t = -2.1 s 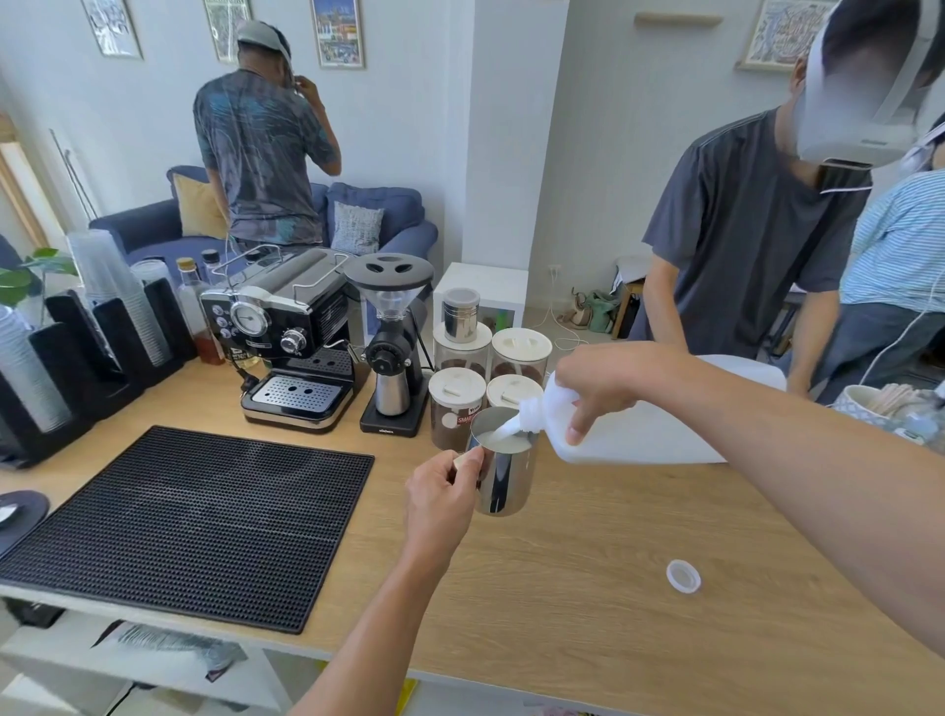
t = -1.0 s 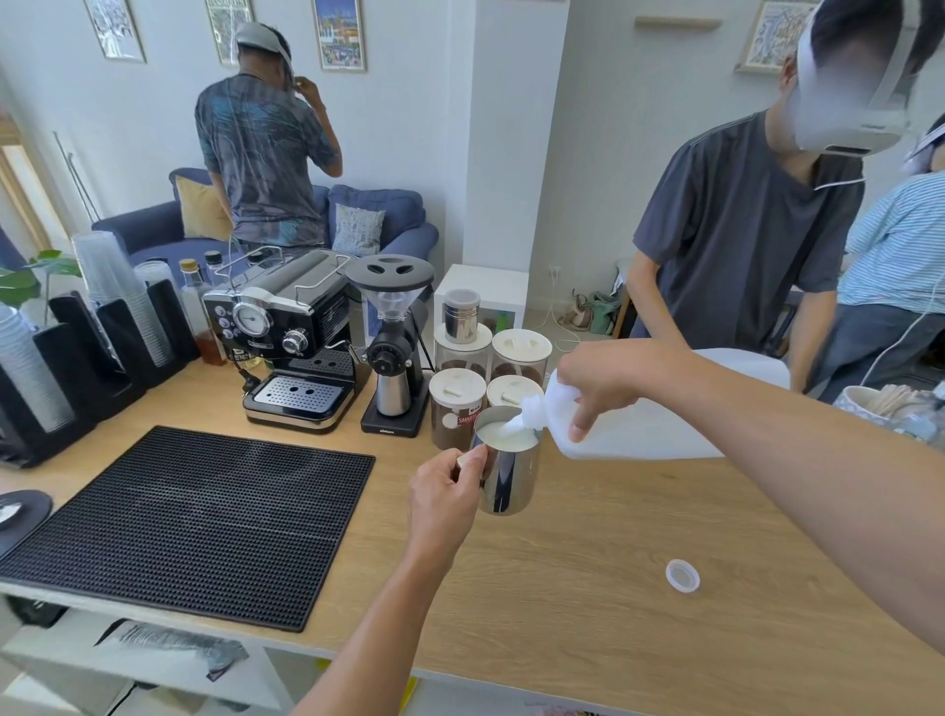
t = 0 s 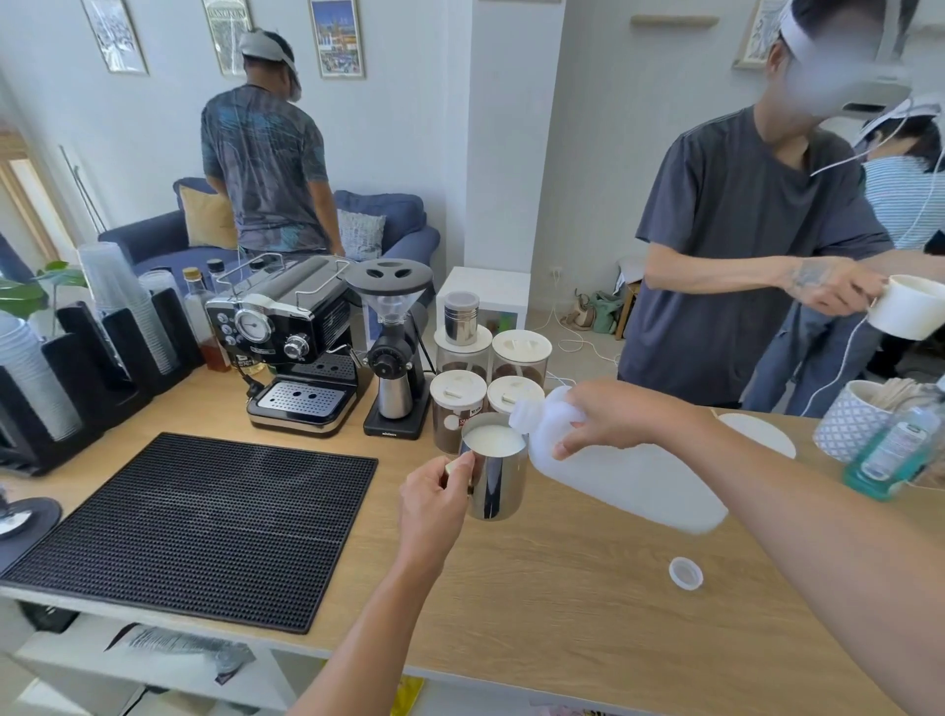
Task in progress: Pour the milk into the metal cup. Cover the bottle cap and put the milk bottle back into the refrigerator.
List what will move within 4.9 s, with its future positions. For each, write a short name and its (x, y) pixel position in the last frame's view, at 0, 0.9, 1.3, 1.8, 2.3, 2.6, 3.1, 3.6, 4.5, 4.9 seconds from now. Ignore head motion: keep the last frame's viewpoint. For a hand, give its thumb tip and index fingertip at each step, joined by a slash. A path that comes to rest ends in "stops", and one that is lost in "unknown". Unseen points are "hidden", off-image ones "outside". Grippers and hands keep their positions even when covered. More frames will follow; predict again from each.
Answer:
white plastic milk bottle: (623, 466) (583, 478) (579, 487) (579, 488) (584, 488) (588, 491) (589, 506) (600, 511) (601, 502) (601, 502)
metal cup with handle: (493, 468) (468, 493) (463, 503) stops
white bottle cap: (685, 573) (685, 573) (685, 573) (685, 573) (685, 573) (685, 573) (685, 573) (685, 573) (676, 554) (620, 412)
left hand: (467, 455)/(447, 495) (443, 490)/(440, 522) (439, 501)/(433, 531) (436, 511)/(435, 537) (432, 516)/(427, 537) (430, 512)/(427, 537) (413, 480)/(402, 482) (590, 461)/(549, 409) (600, 502)/(568, 432) (608, 499)/(571, 423)
right hand: (552, 451)/(584, 427) (567, 438)/(593, 456) (566, 453)/(593, 469) (567, 460)/(595, 473) (578, 459)/(605, 474) (583, 464)/(601, 477) (583, 490)/(613, 502) (651, 470)/(674, 486) (674, 554)/(654, 545) (609, 429)/(624, 411)

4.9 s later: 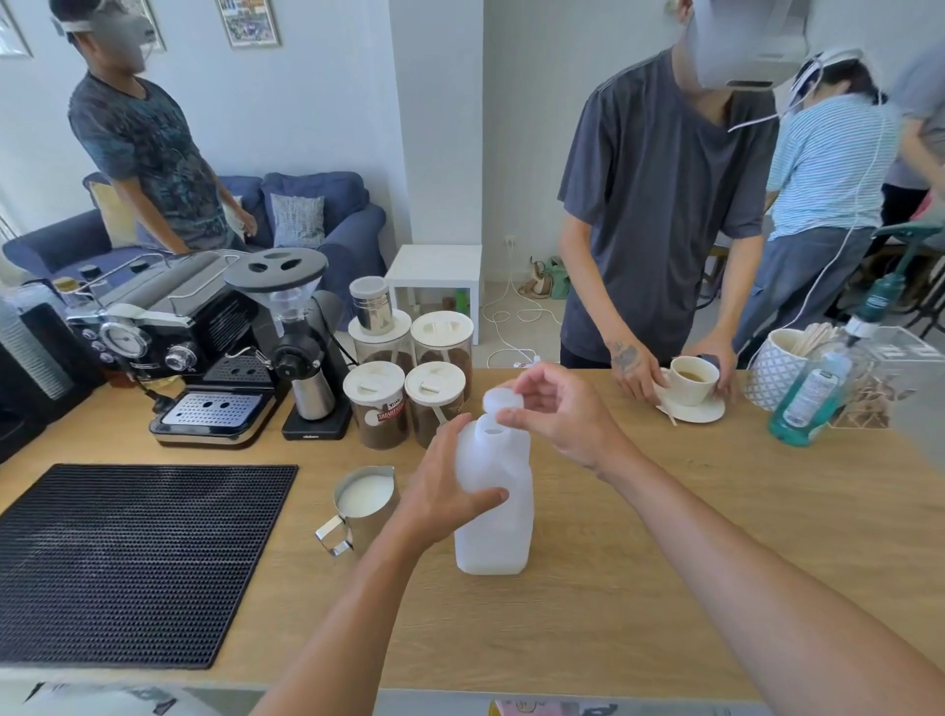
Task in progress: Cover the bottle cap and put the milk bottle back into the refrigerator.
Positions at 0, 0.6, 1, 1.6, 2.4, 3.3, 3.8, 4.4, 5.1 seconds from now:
white plastic milk bottle: (495, 497) (488, 495) (486, 498) (485, 501) (483, 514) (375, 580) hidden hidden hidden
white bottle cap: (502, 402) (492, 411) (486, 417) (485, 420) (487, 428) (331, 458) hidden hidden hidden
left hand: (506, 491)/(471, 413) (500, 486)/(475, 415) (498, 489)/(477, 420) (495, 486)/(474, 419) (483, 511)/(473, 431) (391, 562)/(307, 463) unknown
right hand: (496, 420)/(513, 397) (489, 441)/(453, 417) (455, 426)/(501, 421) (461, 430)/(501, 425) (509, 461)/(509, 510) (383, 471)/(419, 535) unknown

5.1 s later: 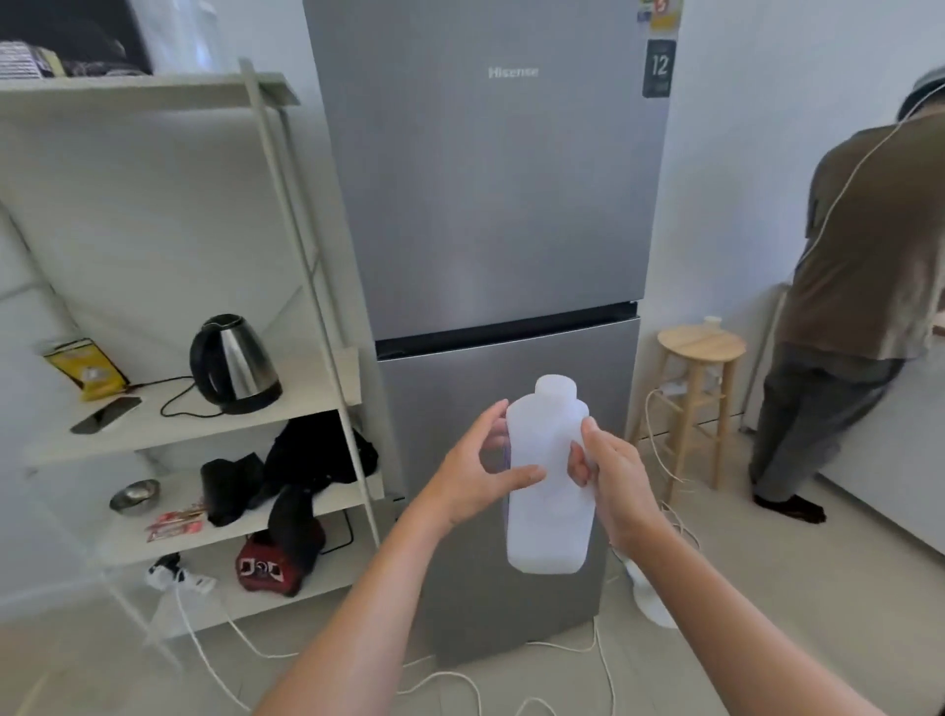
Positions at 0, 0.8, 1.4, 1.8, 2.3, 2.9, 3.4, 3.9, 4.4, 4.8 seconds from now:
white plastic milk bottle: (548, 478) (434, 423) (448, 434) (476, 460) (513, 512) (646, 636) (677, 706) (573, 696) (506, 589) (526, 564)
white bottle cap: (555, 387) (446, 363) (463, 376) (493, 396) (532, 432) (680, 531) (717, 597) (601, 595) (515, 527) (523, 524)
gray lower refrigerator door: (499, 487) (499, 487) (471, 456) (469, 464) (484, 495) (547, 550) (588, 578) (585, 571) (633, 521) (689, 509)
left hand: (547, 467)/(506, 403) (380, 400)/(375, 391) (394, 402)/(383, 394) (401, 418)/(386, 409) (446, 478)/(420, 459) (583, 567)/(530, 514) (587, 611)/(607, 550) outside/(583, 597) (506, 595)/(496, 537) (533, 578)/(508, 538)
right hand: (581, 418)/(590, 474) (455, 385)/(454, 421) (470, 401)/(468, 436) (501, 424)/(499, 461) (548, 470)/(539, 517) (708, 593)/(694, 669) (745, 671)/outside (619, 645)/outside (639, 641)/(663, 657) (657, 644)/(756, 702)

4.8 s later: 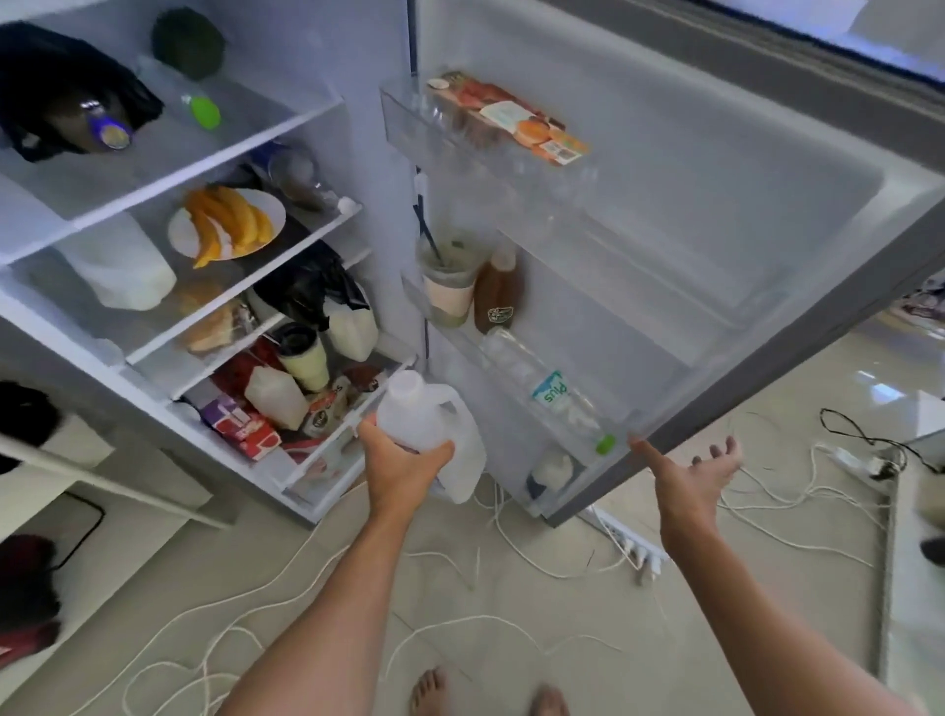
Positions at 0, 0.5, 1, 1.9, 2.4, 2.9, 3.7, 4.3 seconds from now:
white plastic milk bottle: (436, 433) (492, 402) (514, 404) (498, 416) hidden hidden hidden hidden
white bottle cap: (405, 385) (464, 374) (516, 391) hidden hidden hidden hidden hidden
gray lower refrigerator door: (620, 266) (617, 269) (625, 298) (616, 308) (595, 279) (530, 337) (328, 338) (225, 267)
left hand: (455, 445)/(392, 414) (511, 412)/(459, 391) (546, 433)/(503, 398) (532, 462)/(493, 407) (514, 492)/(475, 423) (428, 540)/(368, 444) (180, 448)/(126, 428) (18, 368)/(39, 385)
right hand: (628, 435)/(719, 430) (650, 402)/(708, 382) (651, 400)/(718, 379) (640, 416)/(711, 393) (660, 449)/(685, 415) (557, 540)/(572, 485) outside outside

